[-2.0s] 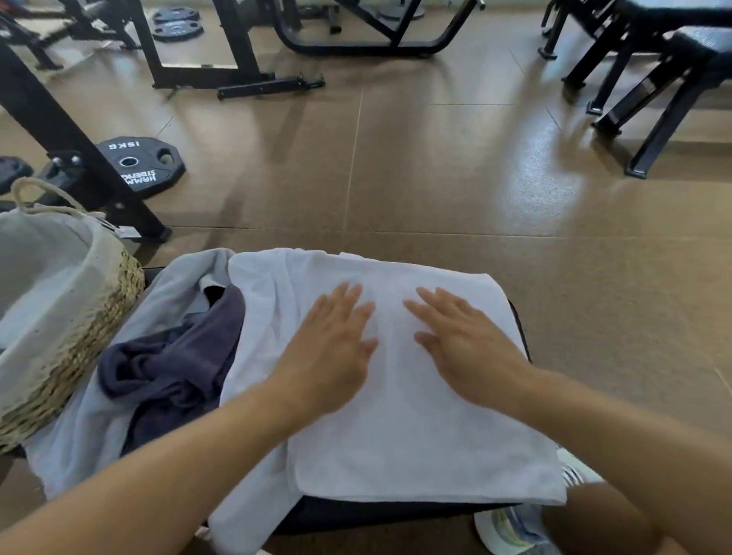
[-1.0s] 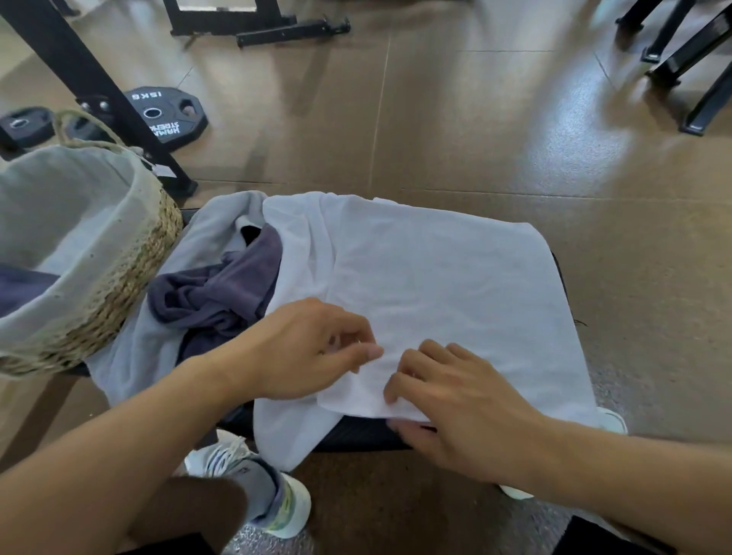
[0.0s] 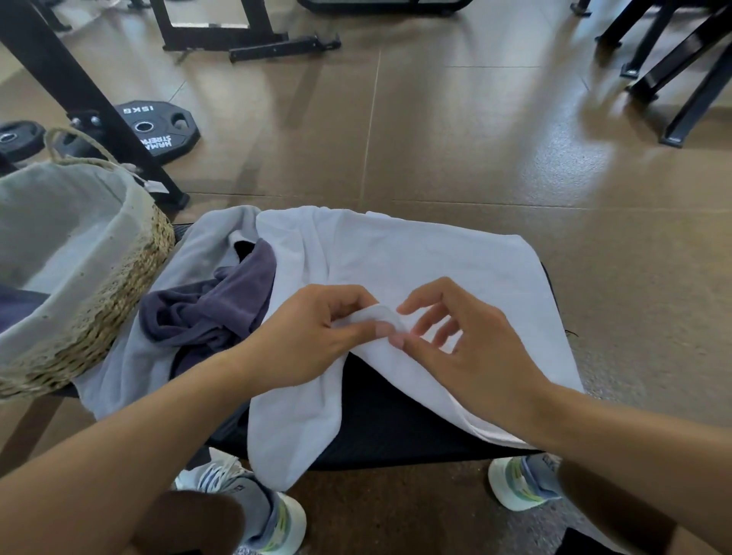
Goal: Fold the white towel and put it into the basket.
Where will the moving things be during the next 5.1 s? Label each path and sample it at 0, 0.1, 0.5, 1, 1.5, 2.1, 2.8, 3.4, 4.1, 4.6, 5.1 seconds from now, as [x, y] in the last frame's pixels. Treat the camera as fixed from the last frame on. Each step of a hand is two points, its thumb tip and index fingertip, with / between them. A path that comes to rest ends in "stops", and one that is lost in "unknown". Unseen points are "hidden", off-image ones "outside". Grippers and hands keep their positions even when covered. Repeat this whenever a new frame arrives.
white towel: [452, 315] [454, 315] [447, 317] [446, 316] [450, 315] [448, 280] [445, 279] [427, 277] [449, 261] [486, 216] [644, 406]
left hand: [391, 322]/[390, 329] [397, 314]/[393, 327] [393, 311]/[401, 328] [398, 312]/[407, 325] [418, 333]/[405, 332] [359, 218]/[357, 231] [334, 213]/[338, 227] [326, 217]/[329, 228] [324, 199]/[335, 212] [320, 147]/[328, 169] [217, 21]/[242, 77]
right hand: [392, 334]/[402, 313] [391, 330]/[397, 315] [391, 339]/[401, 332] [402, 325]/[409, 323] [409, 309]/[416, 315] [528, 324]/[539, 310] [536, 304]/[535, 268] [482, 368]/[472, 350] [595, 281]/[608, 276] [633, 179]/[630, 200] outside

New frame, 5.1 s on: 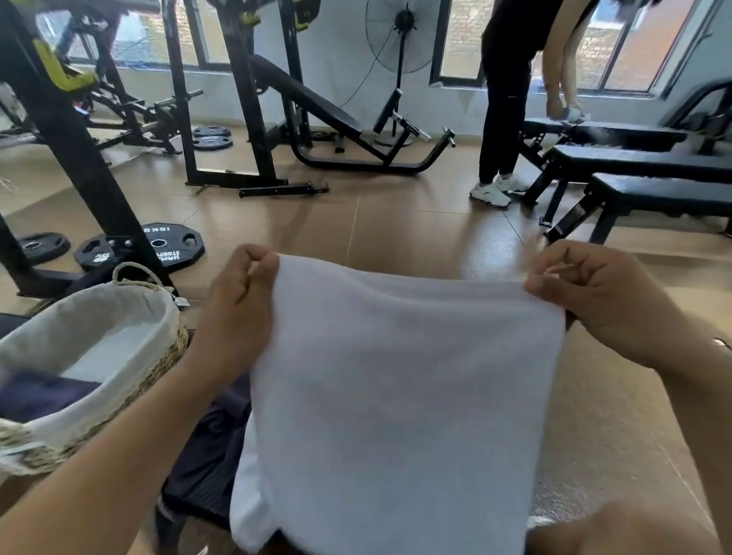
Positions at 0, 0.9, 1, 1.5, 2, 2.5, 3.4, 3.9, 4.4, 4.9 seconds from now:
white towel: [400, 400] [392, 435] [396, 436] [396, 436] [400, 439] [380, 427] [376, 418] [345, 424] [346, 420] [352, 418]
left hand: [271, 254]/[277, 272] [319, 332]/[322, 321] [339, 338]/[343, 327] [381, 370]/[373, 342] [404, 394]/[391, 356] outside/[500, 505] [383, 458]/[370, 452] [302, 462]/[287, 451] [321, 455]/[296, 471] [329, 466]/[294, 464]
right hand: [526, 279]/[528, 283] [455, 341]/[456, 352] [454, 335]/[454, 340] [399, 368]/[397, 346] [449, 351]/[456, 359] [434, 339]/[438, 335] [385, 308]/[392, 311] [338, 337]/[338, 329] [350, 340]/[357, 335] [359, 340]/[371, 339]

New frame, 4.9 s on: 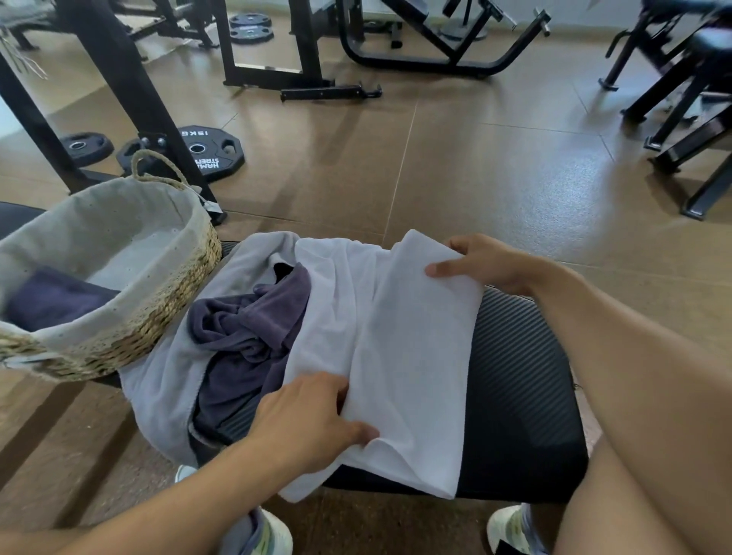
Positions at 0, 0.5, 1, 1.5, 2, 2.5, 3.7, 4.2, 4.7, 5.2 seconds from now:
white towel: [414, 366] [489, 368] [478, 386] [478, 384] [494, 397] [500, 329] [489, 238] [463, 343] [463, 355] [463, 355]
left hand: [384, 421]/[341, 412] [381, 315]/[375, 305] [397, 320]/[386, 312] [388, 315]/[378, 316] [374, 375]/[387, 363] [408, 311]/[374, 282] [403, 231]/[404, 230] [350, 360]/[367, 359] [421, 322]/[415, 318] [450, 351]/[438, 299]
right hand: [426, 271]/[438, 271] [594, 382]/[561, 358] [565, 365]/[570, 361] [559, 345]/[555, 355] [607, 373]/[591, 375] [606, 322]/[595, 312] [593, 268]/[599, 260] [568, 410]/[568, 386] [511, 354]/[509, 343] [454, 361]/[464, 311]

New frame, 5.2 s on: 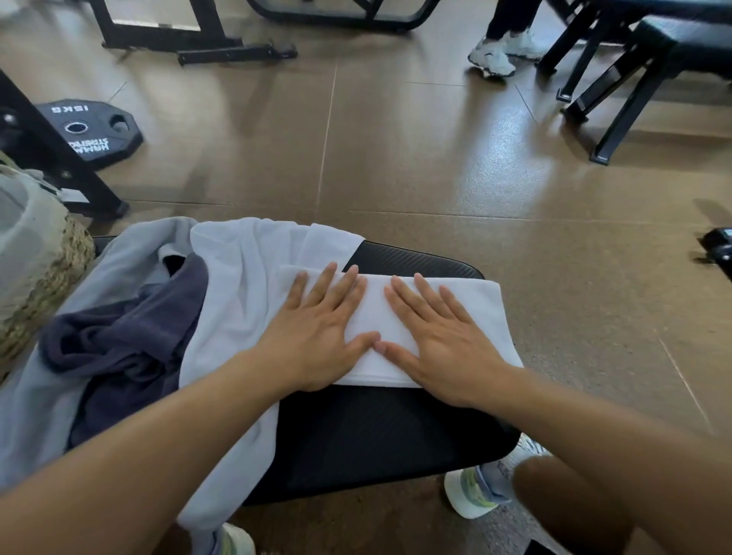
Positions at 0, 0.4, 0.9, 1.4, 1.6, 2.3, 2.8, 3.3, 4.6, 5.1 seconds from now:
white towel: [389, 330] [389, 330] [389, 330] [399, 330] [425, 326] [373, 339] [357, 335] [364, 326] [394, 392] [378, 331]
left hand: [376, 329]/[361, 273] [386, 356]/[358, 277] [392, 372]/[362, 280] [409, 324]/[396, 268] [432, 336]/[419, 279] [302, 265]/[312, 258] [293, 294]/[293, 279] [340, 345]/[314, 334] [357, 373]/[336, 348] [350, 308]/[343, 280]
right hand: [380, 340]/[390, 283] [405, 339]/[410, 280] [446, 302]/[463, 269] [473, 308]/[481, 301] [501, 287]/[488, 288] [353, 277]/[363, 262] [325, 271]/[318, 267] [352, 269]/[365, 275] [399, 351]/[377, 311] [409, 320]/[415, 280]

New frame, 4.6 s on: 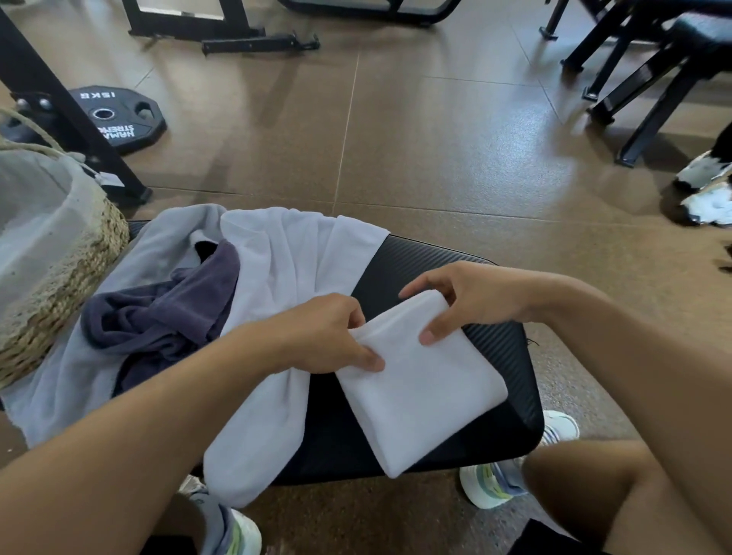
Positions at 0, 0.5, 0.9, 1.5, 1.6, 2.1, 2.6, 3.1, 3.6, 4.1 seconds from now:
white towel: [421, 383] [408, 323] [410, 311] [412, 333] [413, 335] [416, 341] [414, 347] [412, 340] [413, 299] [375, 299]
left hand: [384, 363]/[362, 338] [378, 299]/[373, 271] [360, 299]/[363, 279] [337, 316]/[363, 319] [339, 320]/[362, 330] [393, 345]/[375, 313] [396, 374]/[390, 323] [434, 341]/[412, 324] [419, 272]/[398, 240] [358, 240]/[351, 245]
right hand: [425, 344]/[403, 304] [436, 314]/[445, 275] [441, 305]/[448, 276] [459, 330]/[463, 317] [463, 349]/[462, 331] [442, 343]/[461, 333] [446, 385]/[421, 318] [437, 339]/[418, 258] [420, 287]/[431, 231] [373, 268]/[374, 232]

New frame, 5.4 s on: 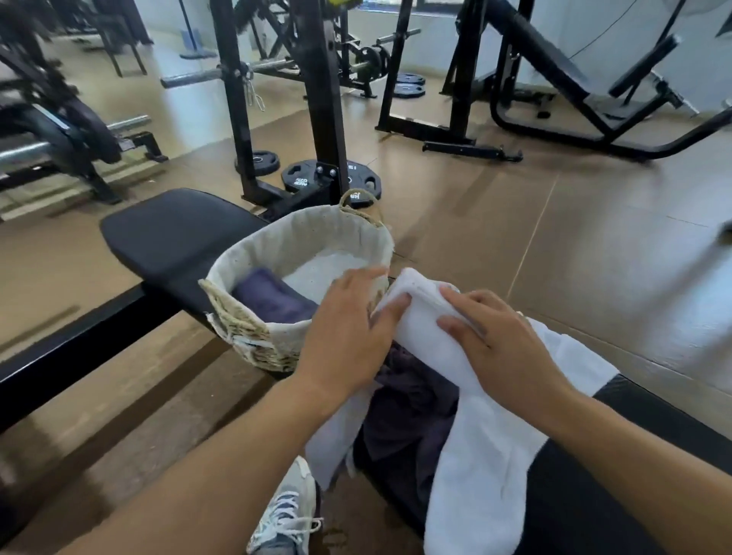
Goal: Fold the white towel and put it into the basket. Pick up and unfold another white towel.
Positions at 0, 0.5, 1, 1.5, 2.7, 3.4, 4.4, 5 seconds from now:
white towel: [440, 330] [297, 263] [304, 278] [296, 277] [303, 273] stops
white towel: [498, 441] [498, 441] [498, 441] [498, 441] [493, 419] [594, 479] [601, 501] [600, 532]
left hand: [405, 292]/[389, 267] [350, 334]/[298, 297] [337, 334]/[309, 308] [323, 327]/[313, 294] [489, 364]/[488, 364] [534, 397]/[545, 391] [555, 376]/[538, 387] [572, 422]/[505, 398]
right hand: [444, 317]/[436, 284] [306, 245]/[312, 262] [320, 268]/[327, 273] [308, 267]/[320, 274] [519, 415]/[512, 400] [658, 492]/[656, 490] outside [691, 473]/[730, 488]

